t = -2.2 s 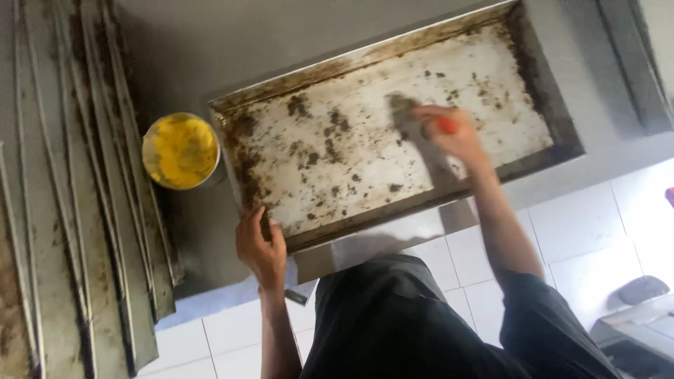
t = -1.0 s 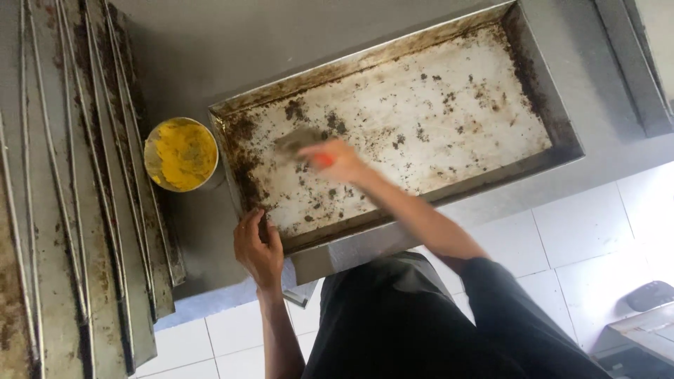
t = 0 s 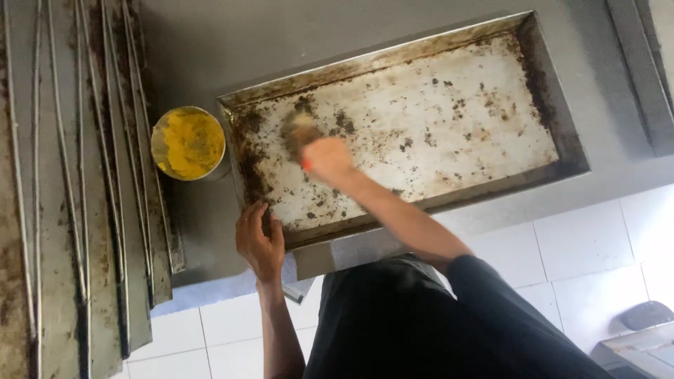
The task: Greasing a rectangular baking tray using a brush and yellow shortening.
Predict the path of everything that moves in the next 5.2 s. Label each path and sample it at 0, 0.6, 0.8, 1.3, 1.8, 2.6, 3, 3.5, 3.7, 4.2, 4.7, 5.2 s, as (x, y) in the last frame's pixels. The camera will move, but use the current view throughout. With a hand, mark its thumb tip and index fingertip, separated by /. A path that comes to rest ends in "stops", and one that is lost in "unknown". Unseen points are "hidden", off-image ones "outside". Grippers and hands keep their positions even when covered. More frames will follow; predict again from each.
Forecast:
brush with red-orange handle: (304, 141) (404, 79) (488, 61) (420, 83) (248, 127) (528, 80) (444, 101) (261, 162) (287, 150) (535, 98) (389, 132) (293, 179)
right hand: (327, 159)/(324, 163) (408, 96)/(392, 75) (485, 69)/(472, 56) (429, 95)/(431, 96) (254, 139)/(242, 122) (520, 77)/(516, 69) (451, 125)/(454, 124) (264, 174)/(252, 162) (296, 159)/(277, 153) (524, 100)/(517, 90) (398, 153)/(405, 157) (297, 188)/(285, 181)

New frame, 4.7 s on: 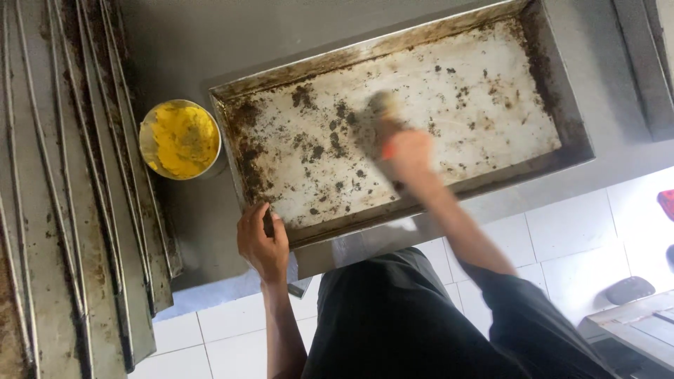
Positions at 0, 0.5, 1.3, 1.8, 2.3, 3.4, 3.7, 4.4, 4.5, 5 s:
brush with red-orange handle: (389, 126) (293, 177) (486, 120) (278, 202) (438, 133) (287, 219) (377, 169) (435, 159) (385, 177) (312, 208)
left hand: (273, 215)/(266, 205) (271, 215)/(264, 203) (271, 213)/(265, 202) (264, 214)/(259, 198) stops
right hand: (398, 147)/(405, 152) (297, 186)/(285, 179) (489, 133)/(511, 135) (288, 209)/(273, 200) (445, 154)/(427, 135) (303, 227)/(279, 217) (385, 183)/(367, 168) (426, 186)/(450, 187) (392, 206)/(408, 207) (321, 216)/(302, 208)

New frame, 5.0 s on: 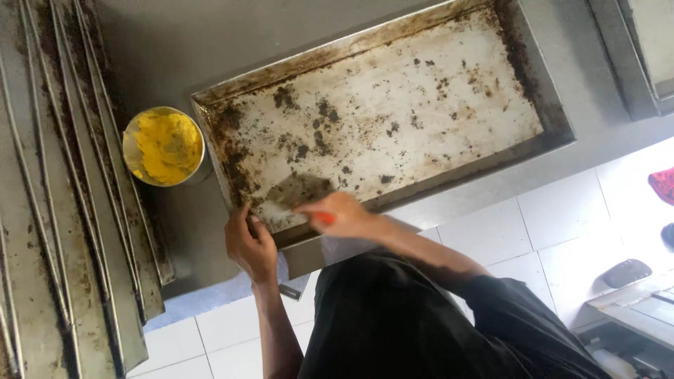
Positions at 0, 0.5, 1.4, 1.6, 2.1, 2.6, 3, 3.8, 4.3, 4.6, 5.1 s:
brush with red-orange handle: (304, 212) (511, 113) (285, 214) (336, 185) (511, 124) (362, 191) (296, 223) (488, 137) (334, 198) (282, 221) (450, 149)
right hand: (314, 219)/(295, 211) (511, 123)/(498, 111) (296, 220)/(277, 217) (346, 200)/(326, 187) (506, 131)/(503, 119) (362, 194)/(361, 195) (307, 228)/(289, 218) (486, 149)/(480, 136) (339, 202)/(326, 194) (296, 228)/(278, 222) (455, 154)/(440, 141)

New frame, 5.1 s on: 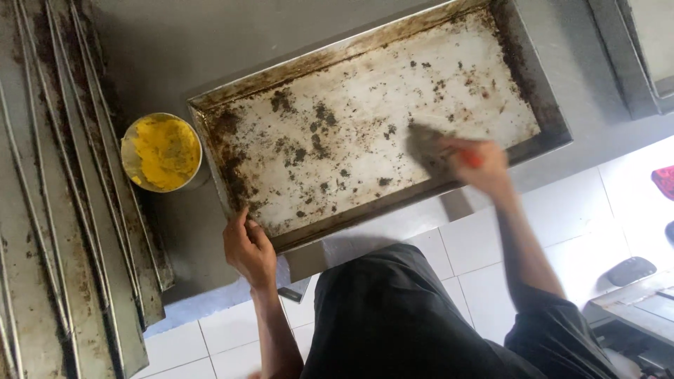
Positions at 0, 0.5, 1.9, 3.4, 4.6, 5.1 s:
brush with red-orange handle: (453, 151) (466, 162) (524, 139) (509, 107) (515, 86) (342, 143)
right hand: (458, 155)/(442, 142) (459, 172)/(468, 167) (513, 142)/(506, 137) (501, 120)/(507, 117) (511, 94)/(507, 80) (325, 149)/(343, 148)

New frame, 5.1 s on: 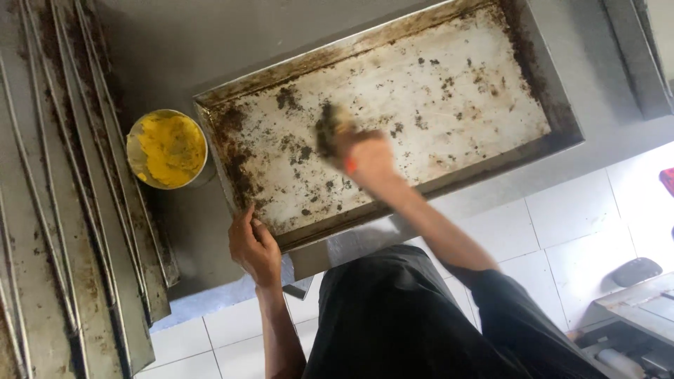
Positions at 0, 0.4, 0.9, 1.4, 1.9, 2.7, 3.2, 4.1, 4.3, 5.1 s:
brush with red-orange handle: (345, 142) (287, 182) (491, 82) (403, 101) (265, 182) (518, 57) (289, 146) (516, 42) (444, 67) (319, 92)
right hand: (328, 147)/(346, 147) (299, 193)/(281, 186) (489, 84)/(483, 69) (409, 124)/(416, 120) (293, 182)/(280, 179) (508, 65)/(515, 62) (293, 152)/(291, 144) (514, 47)/(508, 36) (454, 84)/(459, 84) (321, 97)/(303, 91)

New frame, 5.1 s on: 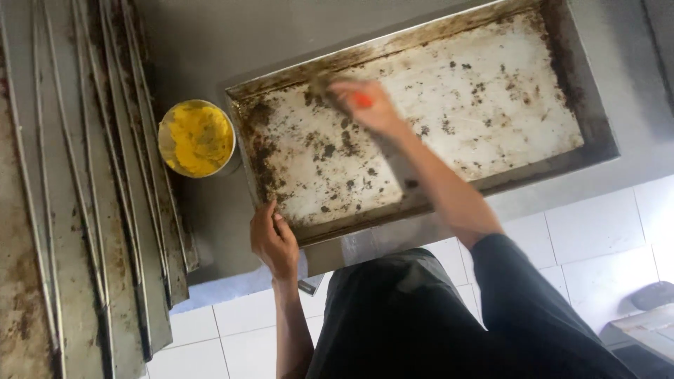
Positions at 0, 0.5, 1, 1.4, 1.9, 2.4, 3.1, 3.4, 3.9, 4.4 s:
stained rectangular metal baking tray: (418, 118) (418, 118) (418, 118) (418, 118) (418, 118) (418, 118) (408, 131) (413, 121) (462, 109) (579, 98)
brush with red-orange handle: (344, 93) (515, 49) (427, 107) (362, 184) (505, 126) (378, 190) (629, 143) (594, 135) (654, 189) outside
left hand: (275, 213)/(274, 201) (273, 214)/(271, 202) (269, 211)/(265, 200) (266, 212)/(262, 200) (267, 212)/(261, 202) (265, 222)/(252, 212) (311, 244)/(323, 246) (318, 223)/(326, 226) (343, 197)/(336, 199) (449, 98)/(436, 97)
right hand: (346, 98)/(329, 91) (517, 54)/(505, 46) (440, 126)/(443, 125) (368, 197)/(351, 189) (501, 140)/(502, 126) (377, 201)/(369, 194) (574, 127)/(597, 127) (580, 139)/(586, 138) (637, 188)/(643, 202) (671, 259)/(665, 263)

